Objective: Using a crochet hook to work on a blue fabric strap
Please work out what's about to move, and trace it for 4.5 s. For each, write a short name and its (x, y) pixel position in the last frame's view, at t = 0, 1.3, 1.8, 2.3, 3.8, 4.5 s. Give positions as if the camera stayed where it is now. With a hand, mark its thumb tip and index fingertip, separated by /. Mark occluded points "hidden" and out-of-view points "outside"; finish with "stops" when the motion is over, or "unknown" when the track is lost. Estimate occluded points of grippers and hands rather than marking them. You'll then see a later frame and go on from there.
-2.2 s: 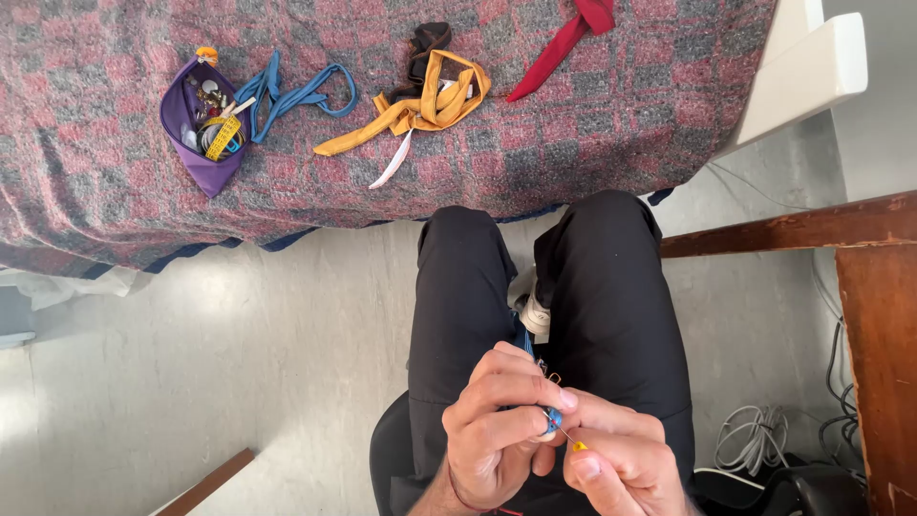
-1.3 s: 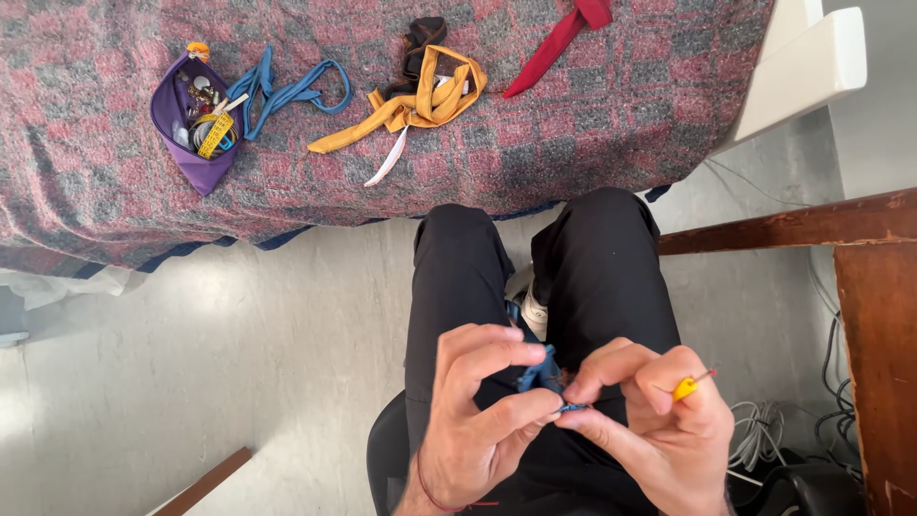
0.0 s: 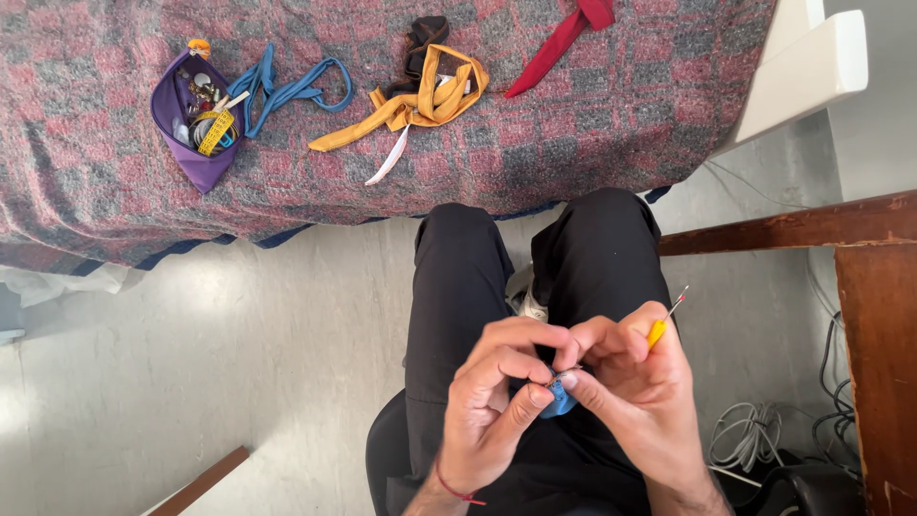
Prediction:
blue fabric strap: (559, 400) (557, 408) (558, 415) (560, 402) (569, 399) (554, 421)
yellow-handled hook tool: (659, 328) (577, 438) (577, 436) (600, 414) (696, 341) (576, 450)
left hand: (542, 388)/(546, 385) (527, 409)/(538, 409) (530, 411)/(546, 408) (530, 413)/(542, 407) (553, 409)/(555, 407) (532, 422)/(531, 416)
right hand: (566, 373)/(630, 360) (581, 450)/(579, 469) (581, 447)/(582, 472) (610, 425)/(589, 459) (584, 381)/(655, 363) (573, 457)/(578, 474)

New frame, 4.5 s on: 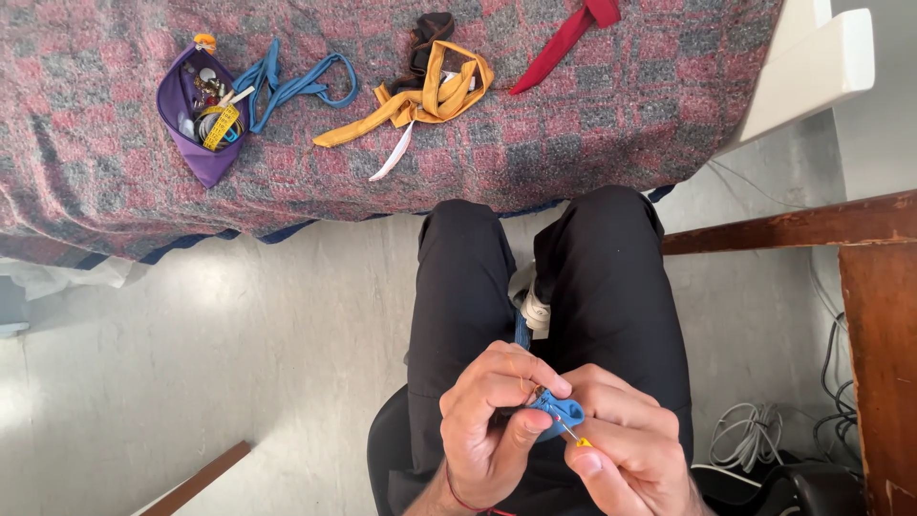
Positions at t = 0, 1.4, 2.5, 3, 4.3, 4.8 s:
blue fabric strap: (559, 413) (562, 416) (557, 408) (559, 404) (544, 354) (540, 346)
yellow-handled hook tool: (580, 441) (580, 439) (573, 426) (573, 422) (668, 349) (647, 338)
left hand: (537, 413)/(536, 407) (542, 419)/(541, 415) (541, 404)/(542, 406) (543, 400)/(544, 402) (554, 378)/(551, 375) (557, 373)/(551, 360)
right hand: (579, 448)/(583, 466) (586, 442)/(595, 472) (582, 431)/(591, 471) (581, 424)/(588, 471) (569, 391)/(648, 377) (562, 384)/(631, 367)

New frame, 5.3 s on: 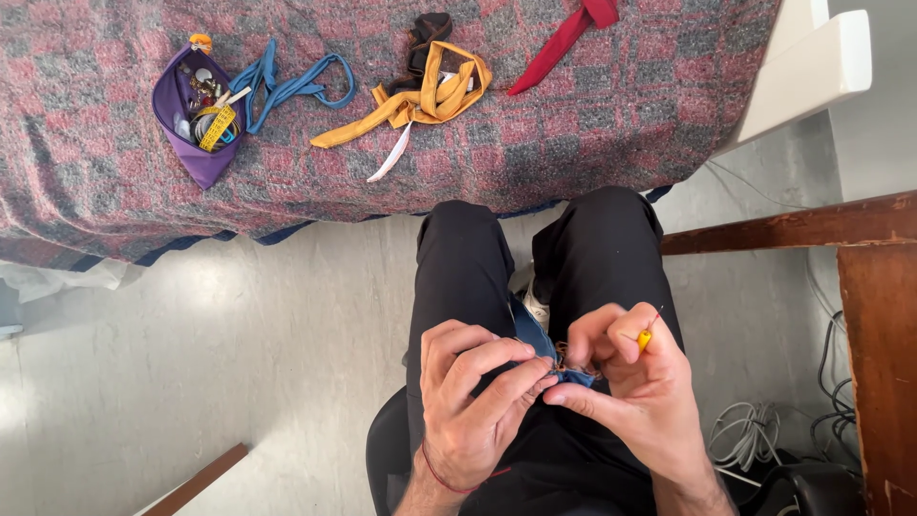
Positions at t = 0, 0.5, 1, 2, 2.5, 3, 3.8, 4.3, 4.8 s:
blue fabric strap: (547, 358) (546, 355) (546, 384) (554, 393) (552, 418) (552, 422) (570, 427) (533, 404) (557, 391)
yellow-handled hook tool: (645, 338) (672, 342) (665, 353) (628, 379) (583, 446) (576, 446) (579, 439) (620, 408) (661, 375)
orange-brown thread: (560, 358) (564, 358) (560, 338) (536, 367) (543, 395) (548, 401) (573, 408) (526, 386) (565, 385)
left hand: (552, 368)/(546, 361) (539, 357)/(536, 357) (546, 385)/(536, 386) (529, 392)/(538, 381) (532, 415)/(540, 416) (535, 419)/(544, 421) (556, 440)/(569, 424) (508, 407)/(524, 408) (555, 412)/(554, 396)
right hand: (550, 395)/(629, 365) (578, 370)/(652, 367) (573, 390)/(648, 378) (644, 400)/(617, 407) (584, 454)/(578, 473) (581, 453)/(580, 483) (582, 446)/(584, 483) (581, 435)/(570, 472) (562, 421)/(641, 402)

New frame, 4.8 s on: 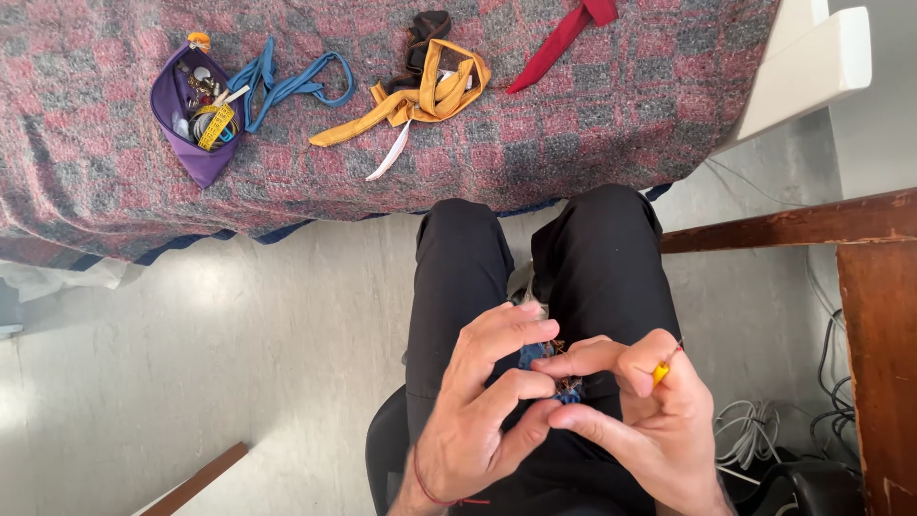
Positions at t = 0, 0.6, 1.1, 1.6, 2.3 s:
blue fabric strap: (556, 387) (514, 386) (501, 379) (485, 382) (464, 373)
yellow-handled hook tool: (661, 371) (690, 319) (607, 340) (643, 352) (644, 329)
orange-brown thread: (565, 381) (559, 361) (531, 372) (527, 368) (549, 342)
left hand: (554, 409)/(553, 393) (493, 372)/(501, 378) (481, 365)/(488, 374) (458, 359)/(462, 373) (429, 353)/(440, 362)
right hand: (561, 417)/(640, 398) (612, 349)/(667, 349) (542, 388)/(586, 365) (574, 374)/(635, 380) (617, 314)/(637, 345)

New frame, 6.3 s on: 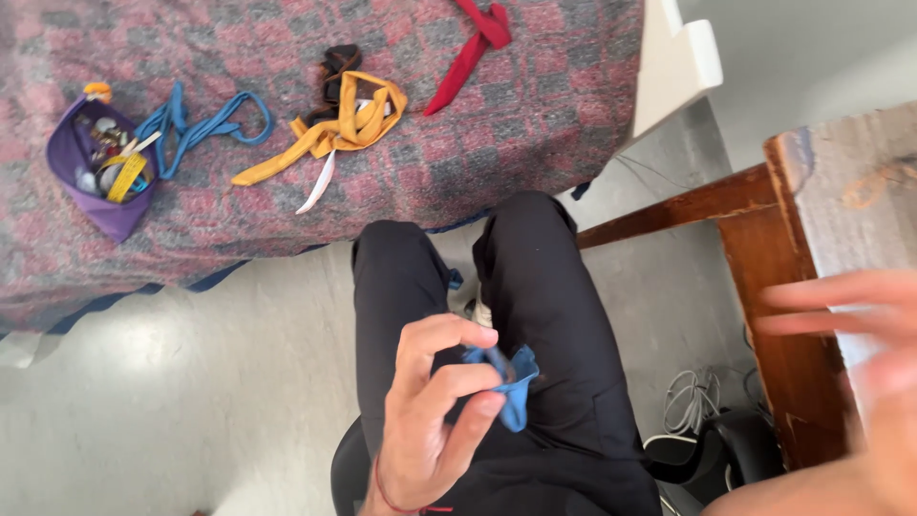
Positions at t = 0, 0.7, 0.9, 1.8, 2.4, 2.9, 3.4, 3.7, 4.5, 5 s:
blue fabric strap: (512, 384) (473, 369) (481, 380) (499, 358) (494, 387) (493, 399) (506, 405) (513, 397) (505, 364) (480, 385)
yellow-handled hook tool: hidden (568, 314) (566, 315) (565, 301) (545, 418) (523, 427) (527, 427) (529, 423) (642, 349) (561, 385)
left hand: (485, 390)/(495, 390) (455, 371)/(451, 370) (475, 382)/(476, 361) (486, 367)/(485, 366) (486, 391)/(477, 390) (486, 400)/(479, 399) (499, 410)/(491, 405) (505, 412)/(504, 408) (491, 380)/(490, 376) (463, 385)/(468, 383)
right hand: (804, 393)/(780, 414) (505, 364)/(555, 343) (498, 381)/(552, 344) (505, 345)/(553, 334) (538, 425)/(529, 434) (528, 429)/(535, 464) (530, 426)/(551, 468) (536, 424)/(553, 467) (543, 368)/(610, 369) (544, 393)/(542, 414)

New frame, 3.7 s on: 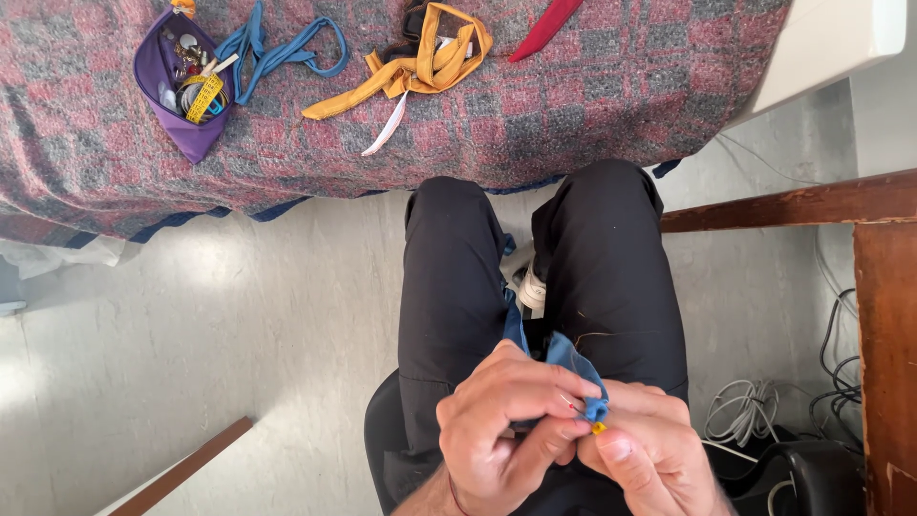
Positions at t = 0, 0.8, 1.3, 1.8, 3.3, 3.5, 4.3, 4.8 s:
blue fabric strap: (587, 398) (579, 358) (549, 377) (549, 397) (558, 369) (555, 363) (573, 386) (549, 404)
yellow-handled hook tool: (598, 427) (755, 371) (642, 393) (576, 435) (688, 385) (691, 376) (642, 353) (587, 429)
left hand: (578, 414)/(574, 408) (564, 374)/(560, 368) (531, 374)/(535, 371) (528, 388)/(536, 388) (553, 396)/(560, 388) (538, 375)/(541, 373) (553, 395)/(555, 391) (527, 399)/(539, 390)
right hand: (612, 434)/(616, 478) (621, 368)/(707, 386) (623, 399)/(611, 419) (570, 441)/(573, 459) (578, 413)/(674, 421) (588, 381)/(670, 405) (581, 382)/(633, 388) (593, 437)/(584, 451)

